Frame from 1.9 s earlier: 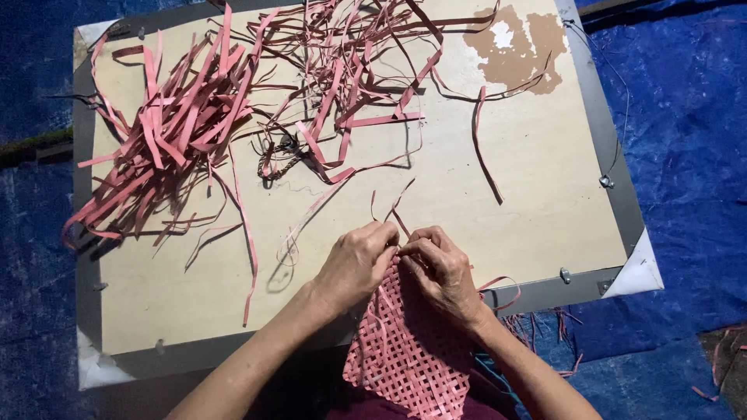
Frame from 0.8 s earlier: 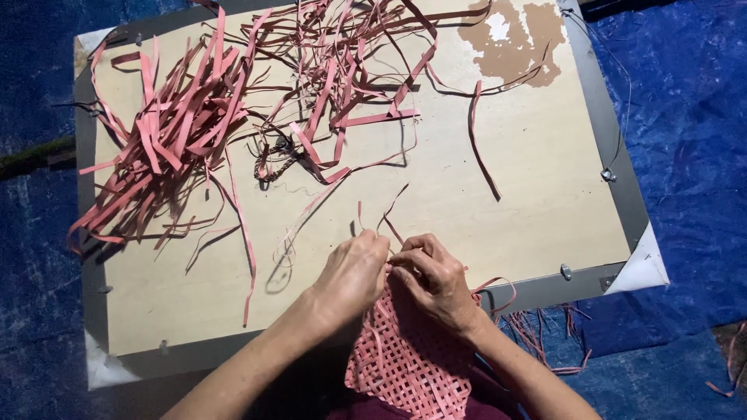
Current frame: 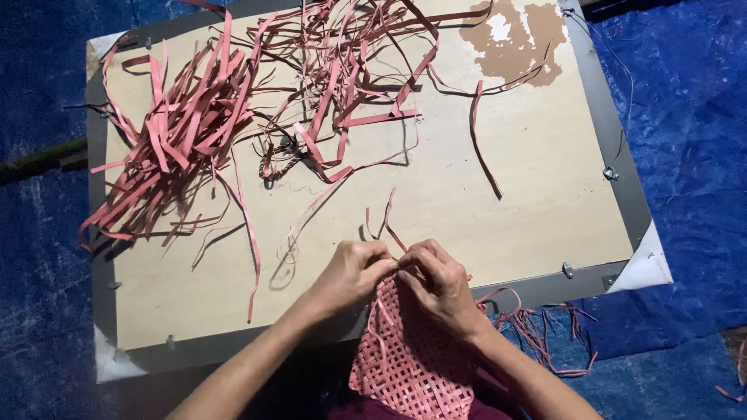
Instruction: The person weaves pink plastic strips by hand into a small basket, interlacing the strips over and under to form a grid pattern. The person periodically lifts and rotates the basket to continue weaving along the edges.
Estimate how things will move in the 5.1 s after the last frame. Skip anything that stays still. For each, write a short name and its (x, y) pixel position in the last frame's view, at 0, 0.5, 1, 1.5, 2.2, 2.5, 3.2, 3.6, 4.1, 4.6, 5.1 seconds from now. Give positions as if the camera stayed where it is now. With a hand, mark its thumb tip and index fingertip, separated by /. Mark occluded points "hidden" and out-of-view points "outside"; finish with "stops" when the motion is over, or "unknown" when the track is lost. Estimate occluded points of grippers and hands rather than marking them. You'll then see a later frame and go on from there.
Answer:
left hand: (395, 268)/(388, 277) (388, 271)/(379, 279) (396, 263)/(396, 264) (404, 259)/(407, 254) (409, 268)/(415, 270) (403, 271)/(412, 271) (402, 270)/(402, 272) stops
right hand: (401, 271)/(399, 266) (395, 274)/(395, 271) (408, 269)/(407, 266) (418, 265)/(420, 256) (419, 266)/(422, 259) (413, 270)/(417, 262) (418, 273)/(423, 261) (417, 273)/(420, 261) (411, 283)/(414, 254) (416, 278)/(405, 268) (420, 275)/(408, 267)

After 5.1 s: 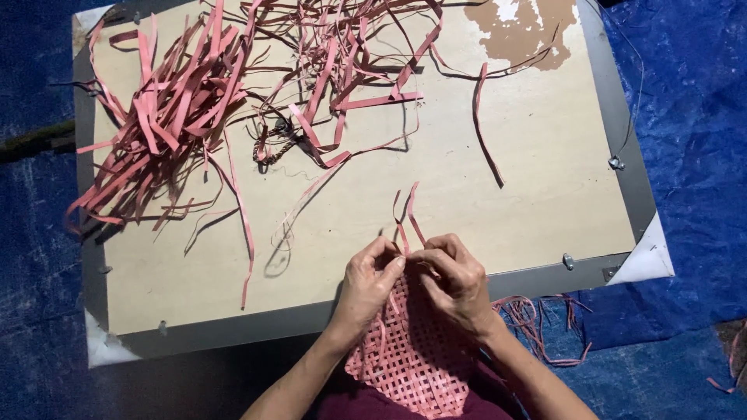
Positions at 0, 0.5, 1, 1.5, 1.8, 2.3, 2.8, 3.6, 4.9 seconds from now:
pink woven basket: (414, 338) (414, 341) (414, 342) (409, 344) (404, 344) (406, 346) (413, 346) (355, 324) (369, 366)
left hand: (406, 259)/(407, 261) (405, 252)/(412, 263) (411, 271)/(414, 275) (407, 275)/(412, 271) (404, 280)/(411, 272) (410, 275)/(405, 287) (415, 294)/(420, 294) (413, 262)/(399, 265) (441, 323)/(432, 309)
right hand: (423, 267)/(411, 258) (426, 265)/(429, 264) (424, 255)/(417, 232) (417, 291)/(418, 277) (407, 293)/(407, 286) (421, 302)/(424, 283) (424, 296)/(428, 283) (467, 238)/(461, 224) (468, 310)/(466, 310)

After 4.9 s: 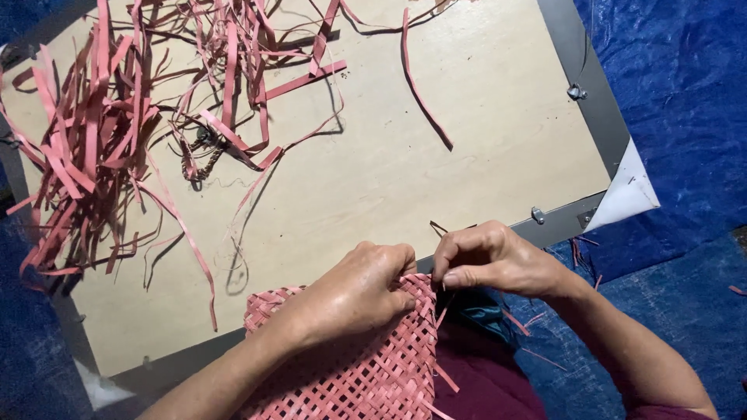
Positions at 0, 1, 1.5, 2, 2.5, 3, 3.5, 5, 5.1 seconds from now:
pink woven basket: (344, 362) (348, 368) (347, 371) (349, 371) (348, 373) (348, 374) (350, 375) stops
left hand: (414, 302)/(403, 289) (402, 297)/(403, 294) (404, 303)/(405, 303) (407, 304)/(408, 303) (409, 302)/(406, 299) (408, 303)/(404, 303) (406, 303)/(404, 304) (408, 306)/(410, 308) (408, 306)/(410, 307)
right hand: (439, 284)/(437, 284) (436, 283)/(447, 288) (422, 290)/(438, 286) (437, 298)/(430, 296) (422, 296)/(429, 295) (424, 302)/(427, 298) (438, 295)/(440, 301) (421, 306)/(425, 303) (418, 307)/(418, 301)

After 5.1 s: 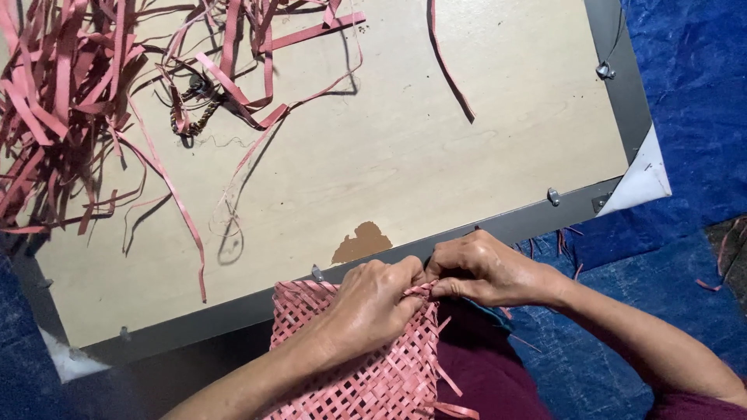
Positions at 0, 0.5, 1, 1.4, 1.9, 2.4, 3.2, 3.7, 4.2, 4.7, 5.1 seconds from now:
pink woven basket: (355, 365) (356, 366) (360, 367) (363, 367) (361, 369) (365, 369) (364, 369) (361, 369) (362, 374) (374, 326) (382, 279)
left hand: (411, 293)/(413, 294) (413, 295)/(417, 293) (416, 297)/(418, 298) (414, 299)/(420, 298) (408, 304)/(414, 308) (411, 301)/(424, 306) (416, 301)/(422, 303) (406, 299)/(418, 304) (413, 302)/(421, 303) (403, 254)/(399, 220) (348, 202)/(348, 170)
right hand: (428, 296)/(426, 289) (435, 295)/(440, 290) (442, 286)/(448, 295) (448, 288)/(451, 295) (441, 289)/(452, 292) (451, 306)/(441, 304) (435, 306)/(441, 302) (424, 305)/(446, 302) (433, 312)/(458, 312) (428, 229)/(422, 208) (416, 235)/(414, 237)

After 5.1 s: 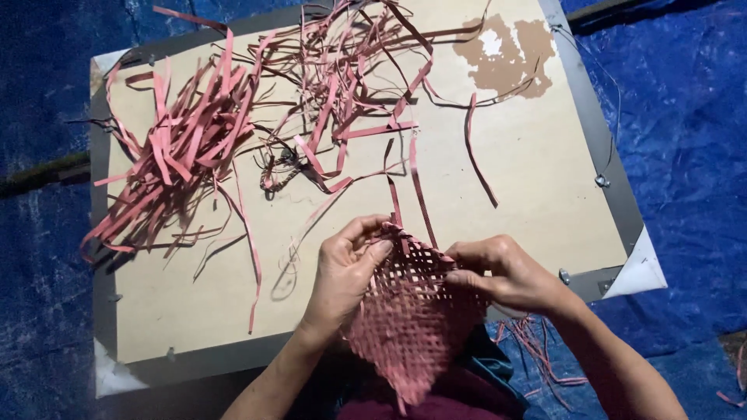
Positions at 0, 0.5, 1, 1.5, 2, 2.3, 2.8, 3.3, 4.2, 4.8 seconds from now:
pink woven basket: (411, 312) (407, 323) (413, 324) (409, 323) (401, 313) (403, 310) (403, 325) (404, 327) (412, 330) (424, 327)
left hand: (390, 244)/(391, 220) (385, 221)/(384, 242) (355, 227)/(380, 238) (385, 233)/(387, 242) (341, 220)/(356, 229) (360, 233)/(364, 232) (380, 265)/(381, 256) (382, 268)/(383, 265) (392, 269)/(394, 259) (403, 259)/(387, 270)
right hand: (442, 278)/(439, 280) (437, 274)/(438, 281) (441, 272)/(438, 277) (435, 269)/(434, 270) (612, 357)/(614, 362) unknown

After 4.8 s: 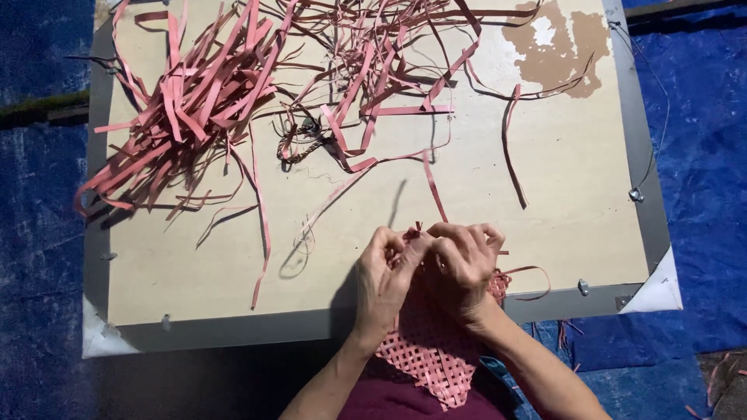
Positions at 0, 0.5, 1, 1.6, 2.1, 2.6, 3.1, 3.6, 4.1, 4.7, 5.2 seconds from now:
pink woven basket: (435, 317) (442, 324) (446, 327) (451, 328) (455, 330) (450, 329) stops
left hand: (422, 246)/(402, 255) (422, 245)/(418, 259) (433, 253)/(425, 256) (439, 265)/(444, 259) (445, 273)/(449, 256) (442, 264)/(442, 260) (448, 269)/(450, 261) (442, 269)/(443, 251) (444, 271)/(446, 254) (443, 273)/(447, 259) (438, 272)/(448, 262)
right hand: (421, 237)/(428, 249) (455, 232)/(440, 243) (449, 251)/(455, 257) (475, 239)/(450, 215) (475, 255)/(452, 246) (480, 310)/(465, 298) (491, 287)/(501, 287) (461, 258)/(473, 265) (458, 259)/(468, 258) (467, 264)/(470, 257) (445, 256)/(457, 256)

